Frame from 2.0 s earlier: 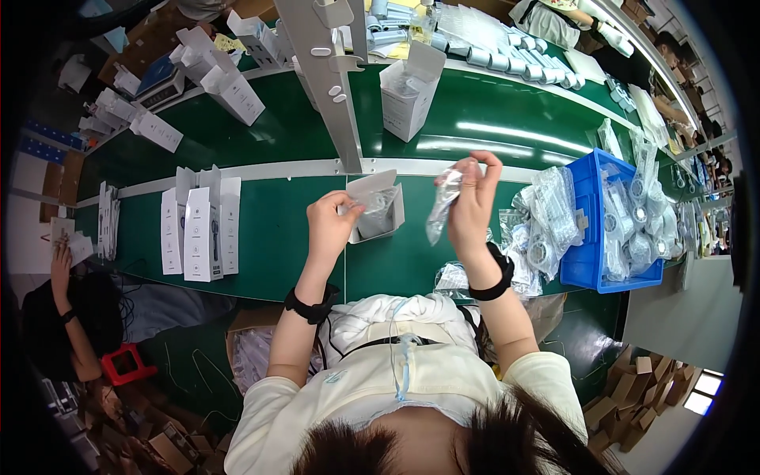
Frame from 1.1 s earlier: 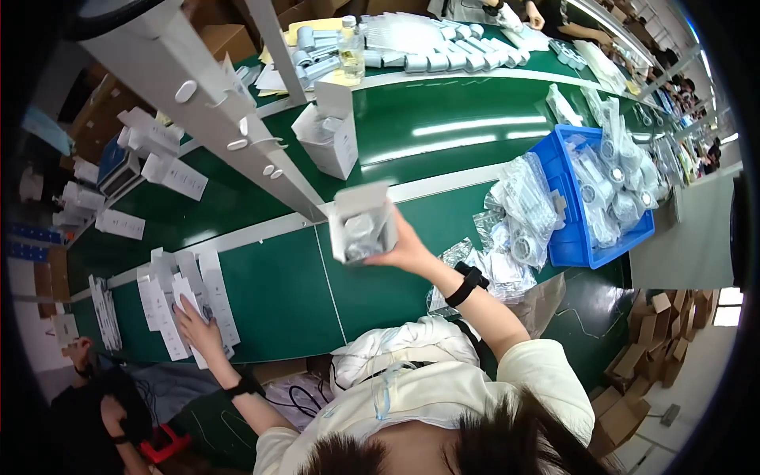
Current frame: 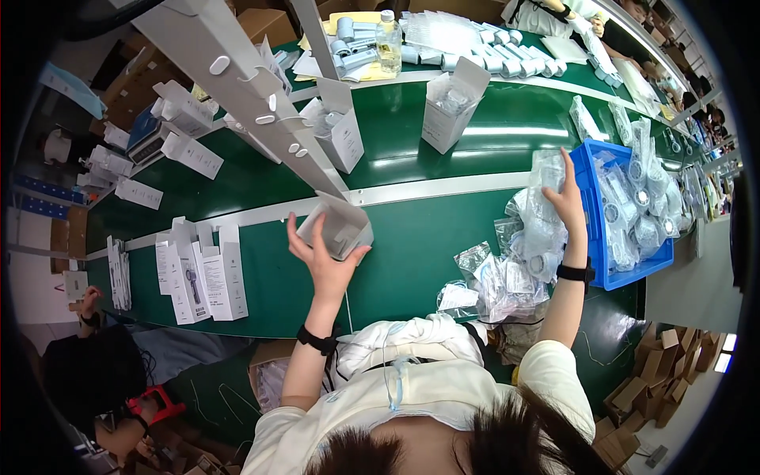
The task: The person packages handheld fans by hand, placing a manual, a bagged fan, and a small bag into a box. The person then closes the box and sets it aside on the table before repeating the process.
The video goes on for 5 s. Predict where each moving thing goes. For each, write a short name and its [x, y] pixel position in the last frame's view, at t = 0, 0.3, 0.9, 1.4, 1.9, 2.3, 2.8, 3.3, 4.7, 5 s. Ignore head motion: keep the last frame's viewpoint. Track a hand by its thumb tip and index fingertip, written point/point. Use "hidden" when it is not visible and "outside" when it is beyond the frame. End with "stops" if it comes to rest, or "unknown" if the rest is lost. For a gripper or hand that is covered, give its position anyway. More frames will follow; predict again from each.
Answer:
white fan box: [338, 228] [360, 208] [373, 249] [363, 237] [365, 234] [370, 234] [373, 234] [372, 228] [373, 220] [369, 222]
fan in bubble bag: [544, 214] [428, 213] [407, 214] [355, 238] [363, 239] [364, 239] [369, 239] hidden hidden hidden
small clear accessory bag: hidden hidden hidden hidden [501, 186] [427, 261] [419, 218] [363, 256] [374, 226] [368, 228]
left hand: [364, 244]/[323, 218] [372, 253]/[346, 227] [378, 271]/[371, 260] [373, 277]/[357, 266] [363, 275]/[346, 261] [372, 255]/[363, 232] [363, 244]/[356, 240] [364, 233]/[356, 228] [359, 236]/[347, 224] [352, 235]/[341, 223]
right hand: [543, 192]/[557, 157] [465, 196]/[496, 174] [403, 213]/[428, 188] [500, 202]/[496, 185] [509, 186]/[512, 181] [405, 235]/[391, 217] [415, 217]/[410, 207] [371, 265]/[361, 254] [373, 262]/[371, 245] [366, 272]/[357, 254]

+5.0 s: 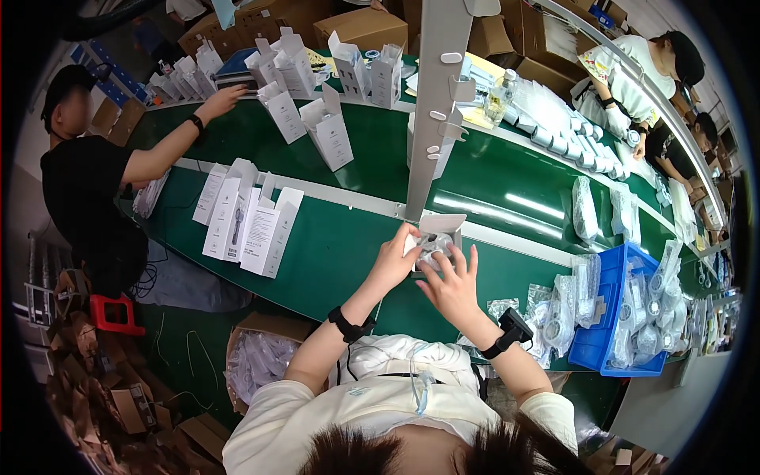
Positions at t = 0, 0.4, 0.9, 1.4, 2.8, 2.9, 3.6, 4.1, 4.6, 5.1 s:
white fan box: [437, 243] [315, 199] [298, 185] stops
white fan box: [230, 215] [230, 215] [238, 216] [399, 291] [457, 282] [457, 287] [463, 280] [463, 288] [460, 286] [466, 261]
fan in bubble bag: [584, 210] [584, 210] [584, 210] [584, 210] [509, 240] [507, 243] [516, 272] [521, 281] [524, 292] [490, 266]
small clear accessory bag: [435, 248] [313, 202] [295, 181] hidden hidden hidden hidden hidden hidden hidden
left hand: [421, 249]/[415, 234] [294, 202]/[289, 191] [248, 194]/[222, 168] [389, 329]/[368, 267] [450, 256]/[448, 244] [449, 259]/[446, 247] [453, 279]/[444, 269] [450, 285]/[447, 289] [448, 283]/[443, 288] [444, 269]/[449, 275]
right hand: [421, 284]/[423, 265] [442, 277]/[437, 266] [448, 271]/[442, 263] [404, 325]/[427, 257] [523, 236]/[545, 238] [518, 239]/[543, 242] [533, 262]/[555, 264] [537, 273]/[550, 270] [542, 283]/[547, 279] [478, 274]/[496, 254]

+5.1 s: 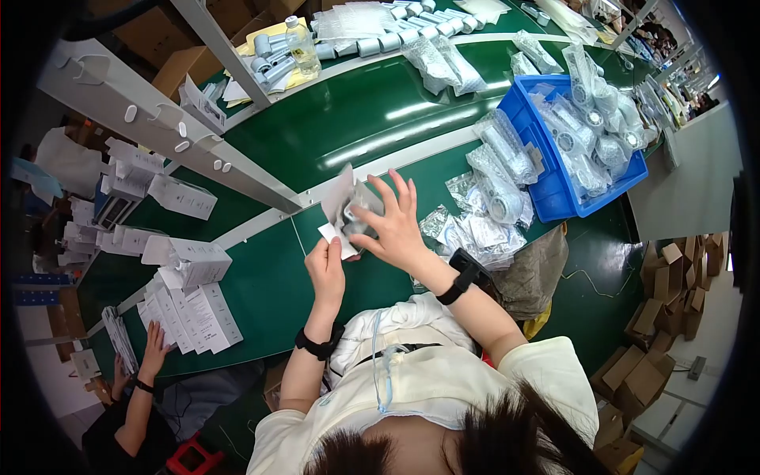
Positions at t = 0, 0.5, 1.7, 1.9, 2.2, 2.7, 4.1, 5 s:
white fan box: [354, 214] [318, 228] [299, 225] [303, 225] [304, 224] [288, 251] [187, 262] [187, 262]
white fan box: [215, 316] [215, 316] [215, 316] [215, 316] [215, 316] [215, 316] [290, 328] [325, 217]
fan in bubble bag: [360, 210] [315, 226] hidden hidden hidden hidden hidden hidden
fan in bubble bag: [430, 65] [430, 65] [430, 65] [430, 65] [430, 65] [430, 65] [326, 129] [336, 160]
small clear accessory bag: [463, 190] [459, 190] [301, 249] [309, 253] [311, 240] [286, 264] hidden hidden
left hand: [335, 239]/[346, 239] [304, 250]/[294, 246] [300, 232]/[295, 229] [303, 230]/[298, 227] [306, 231]/[302, 229] [276, 252]/[270, 251] [300, 343]/[271, 321] [358, 226]/[316, 222]
right hand: [365, 221]/[360, 193] [465, 201]/[459, 183] [327, 237]/[313, 236] [343, 246]/[327, 242] [342, 234]/[326, 227] [317, 266]/[299, 200] [341, 128]/[328, 112] [328, 175]/[378, 124]

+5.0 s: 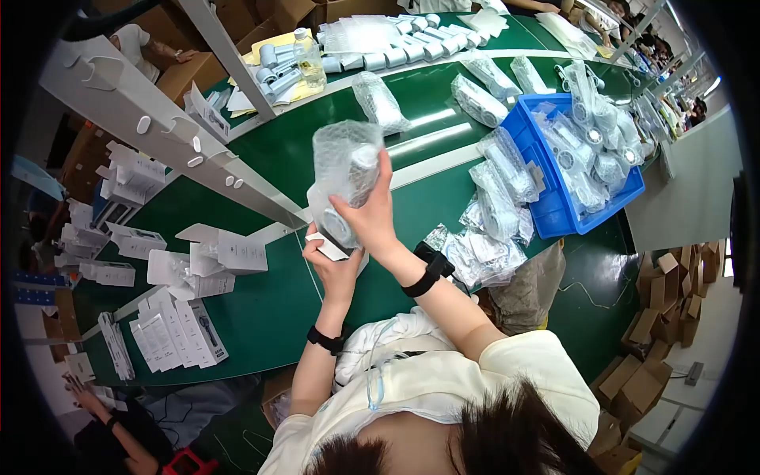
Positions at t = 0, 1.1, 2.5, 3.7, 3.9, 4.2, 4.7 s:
white fan box: [331, 234] [333, 232] [234, 313] stops
white fan box: [204, 332] [204, 332] [204, 331] [356, 212] [353, 218] [360, 232] [355, 239]
fan in bubble bag: [347, 178] [330, 230] [253, 320] hidden hidden hidden hidden
fan in bubble bag: [380, 103] [380, 103] [356, 135] [454, 199] [415, 189] [387, 192] [362, 247]
left hand: [363, 244]/[322, 239] [325, 239]/[318, 240] [219, 334]/[190, 322] [372, 238]/[329, 213] [371, 243]/[345, 221] [365, 258]/[352, 245] [365, 278]/[343, 265]
right hand: [338, 193]/[390, 143] [399, 168]/[404, 166] [357, 130]/[354, 113] [461, 185]/[461, 151] [425, 181]/[449, 153] [376, 195]/[434, 161] [439, 284]/[426, 266]

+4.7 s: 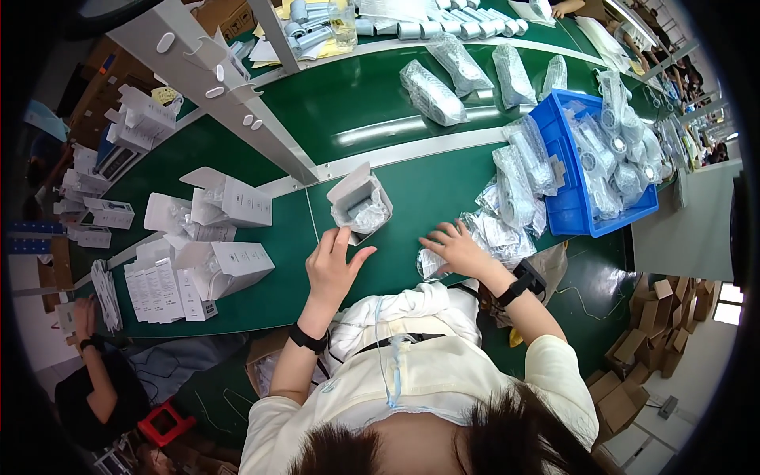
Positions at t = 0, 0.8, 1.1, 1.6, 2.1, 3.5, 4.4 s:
white fan box: [361, 204] [343, 206] [313, 209] [263, 222] stops
white fan box: [197, 296] [197, 296] [197, 296] [194, 275] [180, 318] [374, 200] [346, 199]
fan in bubble bag: [367, 214] [341, 202] [312, 207] [261, 222] stops
fan in bubble bag: [432, 94] [432, 94] [432, 94] [432, 94] [380, 101] [432, 179] [351, 203]
small clear accessory bag: [432, 261] [341, 226] [315, 229] hidden hidden hidden hidden
left hand: [365, 245]/[345, 229] [330, 206]/[324, 208] [296, 209]/[291, 212] [184, 291]/[160, 292] [192, 332]/[155, 346] [351, 209]/[346, 206] [324, 232]/[316, 233]
right hand: [438, 261]/[426, 242] [364, 228]/[349, 219] [348, 233]/[329, 193] [290, 250]/[283, 189] [393, 118]/[401, 85] [418, 181]/[470, 165] [465, 205]/[464, 186]

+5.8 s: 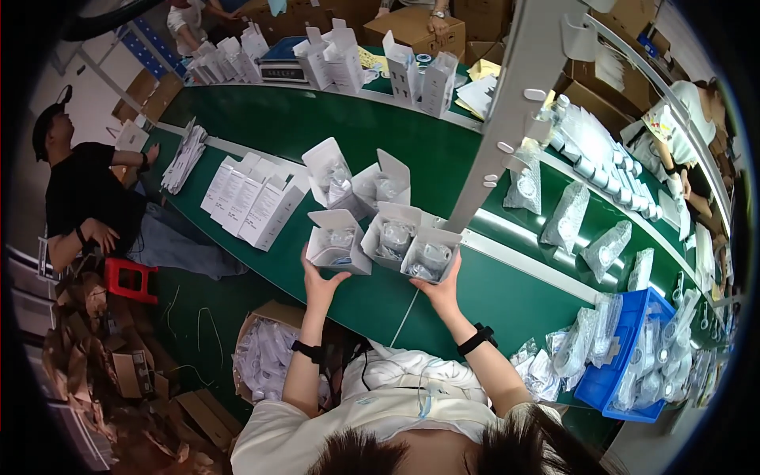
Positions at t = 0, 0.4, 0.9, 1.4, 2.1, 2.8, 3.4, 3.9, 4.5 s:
white fan box: [337, 243] [326, 225] stops
white fan box: [393, 235] [369, 220] [368, 228] stops
white fan box: [431, 255] [405, 247] [399, 253] stops
white fan box: [273, 214] [273, 214] [253, 220] [448, 326] [478, 303] [499, 297] [513, 267] [504, 276] [498, 274]
fan in bubble bag: [395, 236] [371, 222] [370, 221] hidden hidden hidden hidden hidden hidden
fan in bubble bag: [432, 258] [406, 248] [403, 245] hidden hidden hidden hidden hidden hidden
fan in bubble bag: [524, 184] [524, 184] [524, 184] [496, 162] [584, 285] [572, 279] [551, 282] [510, 288] hidden
fan in bubble bag: [607, 249] [607, 249] [607, 249] [607, 249] [619, 266] [621, 274] stops
small clear accessory bag: [423, 272] [395, 261] [393, 259] hidden hidden hidden hidden hidden hidden
small clear accessory bag: hidden hidden hidden hidden hidden hidden hidden [521, 360] [491, 290]
left hand: [338, 263]/[306, 252] [319, 268]/[311, 235] [258, 241]/[227, 224] [416, 358]/[441, 319] [470, 322]/[470, 271] [488, 305]/[494, 262] [497, 304]/[498, 280] [487, 300]/[484, 268] [473, 268]/[473, 263]
right hand: [412, 280]/[453, 242] [386, 272]/[434, 237] [454, 292]/[465, 264] [465, 172]/[471, 156] [571, 278]/[576, 267] [580, 270]/[587, 257] [518, 289]/[535, 268] [533, 360]/[544, 349] [496, 293]/[498, 280]

